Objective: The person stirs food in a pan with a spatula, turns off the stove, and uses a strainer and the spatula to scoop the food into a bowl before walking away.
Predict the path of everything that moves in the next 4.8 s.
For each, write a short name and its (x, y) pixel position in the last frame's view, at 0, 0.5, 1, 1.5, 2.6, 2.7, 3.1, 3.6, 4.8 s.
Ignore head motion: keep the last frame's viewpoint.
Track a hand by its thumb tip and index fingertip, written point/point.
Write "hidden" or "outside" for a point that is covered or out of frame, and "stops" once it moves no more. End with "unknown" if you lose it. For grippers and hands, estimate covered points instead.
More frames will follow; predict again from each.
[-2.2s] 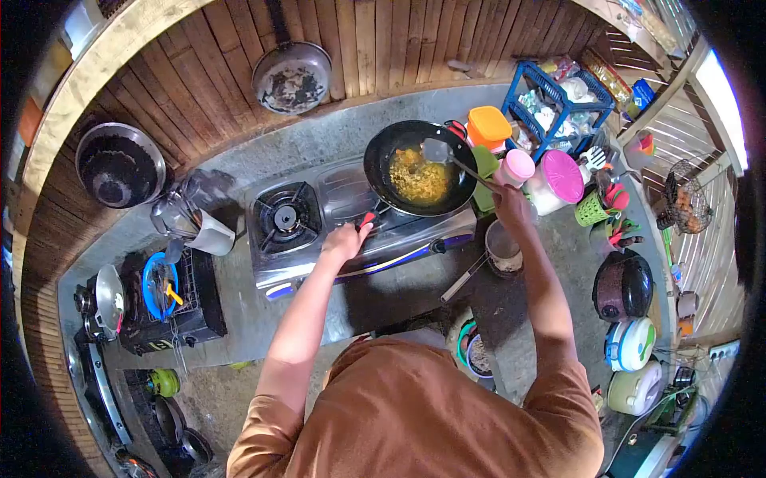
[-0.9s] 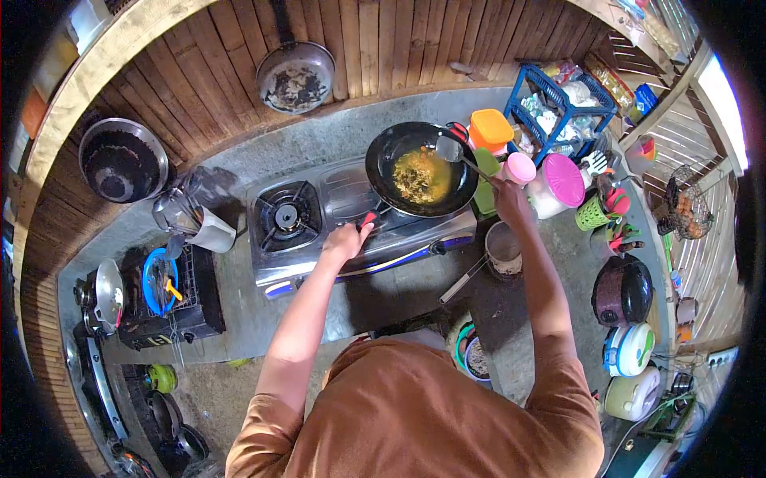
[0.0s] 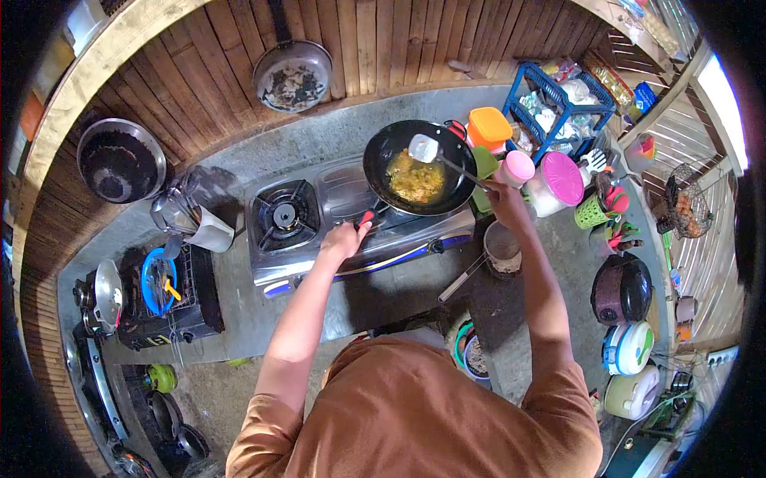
metal spatula: (449, 164) (457, 190) (437, 177) (451, 169) (463, 189) (457, 196) (428, 200) (465, 168) (467, 171)
right hand: (489, 192)/(483, 181) (501, 205)/(495, 198) (480, 201)/(475, 192) (483, 189)/(481, 183) (489, 222)/(487, 211) (489, 224)/(486, 217) (462, 219)/(457, 209) (488, 200)/(485, 189) (496, 200)/(494, 191)

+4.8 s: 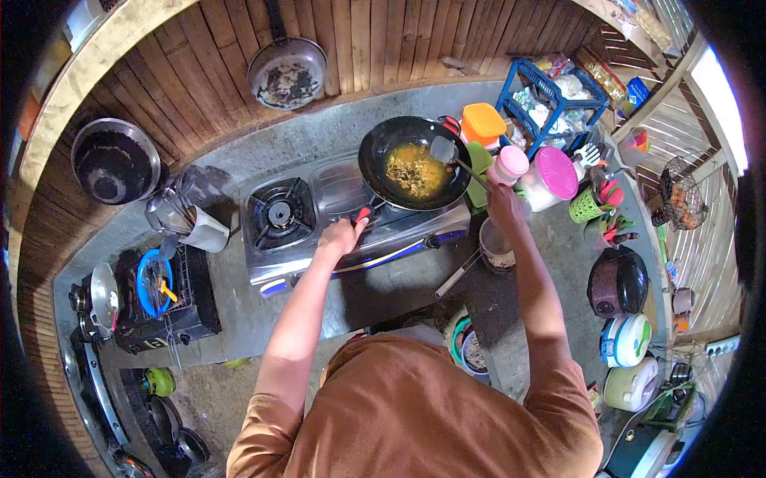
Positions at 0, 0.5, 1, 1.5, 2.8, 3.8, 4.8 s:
metal spatula: (462, 166) (436, 196) (448, 159) (439, 163) (444, 195) (437, 166) (464, 161)
right hand: (491, 194)/(489, 186) (480, 210)/(475, 207) (484, 183)/(484, 179) (466, 179)/(470, 179) (488, 197)/(482, 189) (474, 185)/(466, 179) (500, 182)/(496, 177)

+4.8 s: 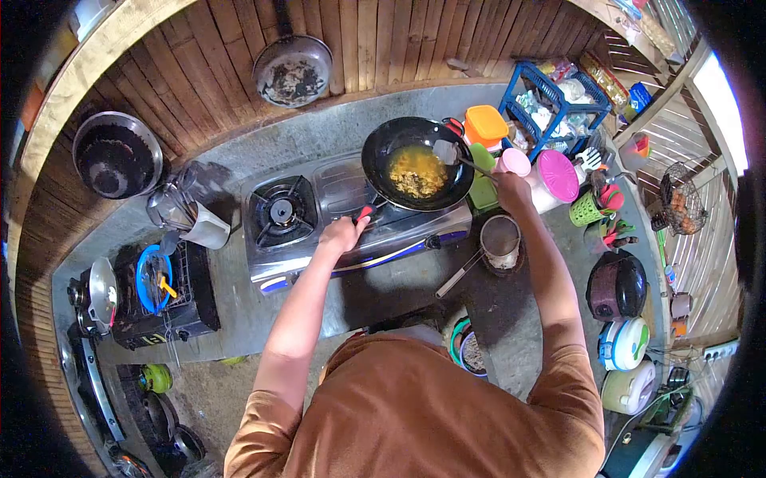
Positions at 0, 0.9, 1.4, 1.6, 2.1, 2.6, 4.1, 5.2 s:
metal spatula: (467, 163) (464, 154) (441, 186) (434, 190) (467, 155) (430, 185) (448, 166) (441, 172)
right hand: (502, 184)/(499, 178) (498, 181)/(492, 174) (483, 198)/(474, 193) (482, 205)/(470, 198) (497, 175)/(493, 170) (470, 198)/(461, 188) (492, 187)/(483, 178) (482, 192)/(474, 184)

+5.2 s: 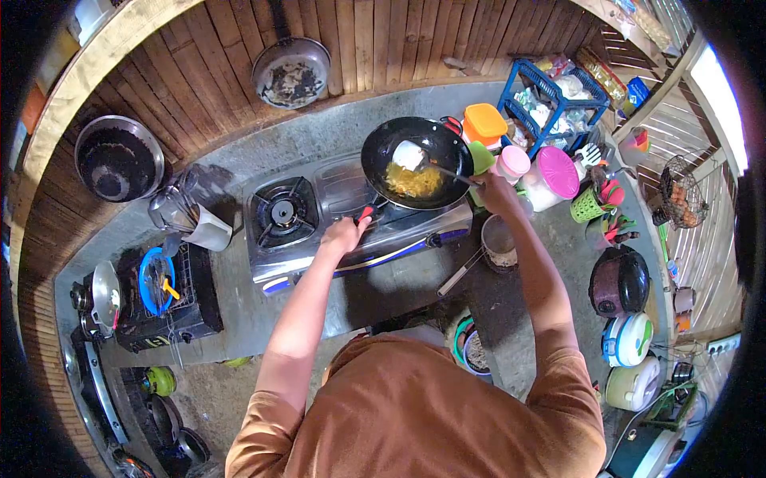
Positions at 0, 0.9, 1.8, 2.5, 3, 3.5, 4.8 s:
metal spatula: (440, 170) (433, 192) (451, 186) (462, 156) (441, 188) (456, 148) (462, 158)
right hand: (481, 189)/(473, 181) (471, 202)/(462, 194) (494, 199)/(486, 188) (497, 184)/(486, 172) (479, 199)/(469, 193) (493, 179)/(481, 165) (498, 184)/(489, 173)

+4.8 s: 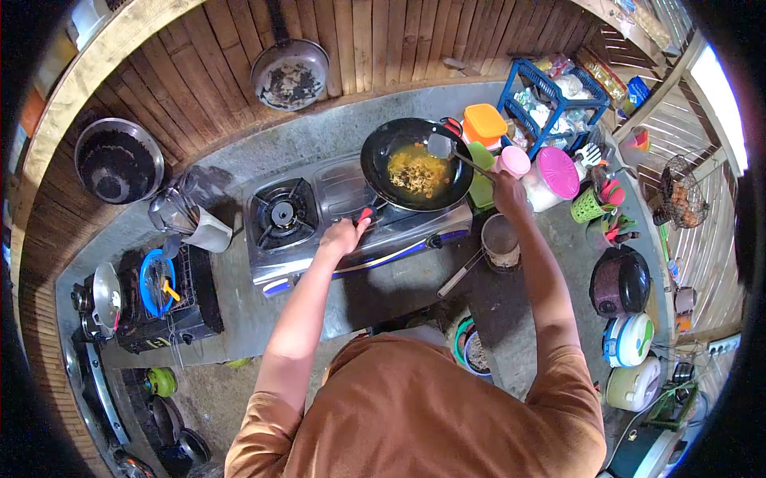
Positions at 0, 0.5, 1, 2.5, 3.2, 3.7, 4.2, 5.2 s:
metal spatula: (462, 159) (437, 195) (453, 152) (464, 175) (452, 173) (446, 176) stops
left hand: (369, 218)/(348, 230) (369, 219)/(349, 230) (369, 218)/(347, 228) (369, 218)/(348, 230) (370, 220)/(347, 226) (368, 224)/(349, 223) (361, 231)/(347, 225) (361, 232)/(349, 224)
right hand: (498, 184)/(489, 174) (478, 206)/(470, 196) (487, 177)/(479, 169) (502, 195)/(496, 183) (481, 208)/(473, 191) (472, 209)/(469, 194) (469, 219)/(473, 208) (447, 251)/(453, 250)

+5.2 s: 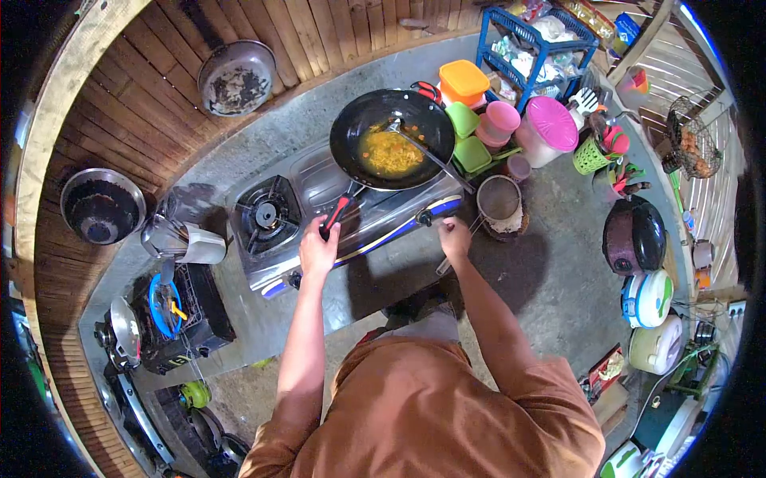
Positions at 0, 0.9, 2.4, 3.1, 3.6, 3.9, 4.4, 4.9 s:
metal spatula: (429, 153) (429, 153) (426, 127) (454, 127) (439, 148) (423, 142) (407, 131) (419, 90)
long-handled mesh strainer: (480, 219) (485, 218) (314, 158) (314, 149) (307, 155) (305, 155) (305, 155) (339, 141)
left hand: (336, 225)/(324, 218) (448, 265)/(445, 261) (312, 221)/(317, 225) (306, 206)/(304, 208) (302, 207)/(302, 210) (303, 205)/(299, 207) (302, 202)/(295, 203) (330, 180)/(326, 179)
right hand: (439, 226)/(446, 224) (461, 250)/(460, 249) (472, 137)/(469, 132) (466, 104)/(470, 101) (466, 133)/(465, 132) (450, 141)/(448, 141) (443, 136)/(438, 135) (475, 123)/(464, 111)

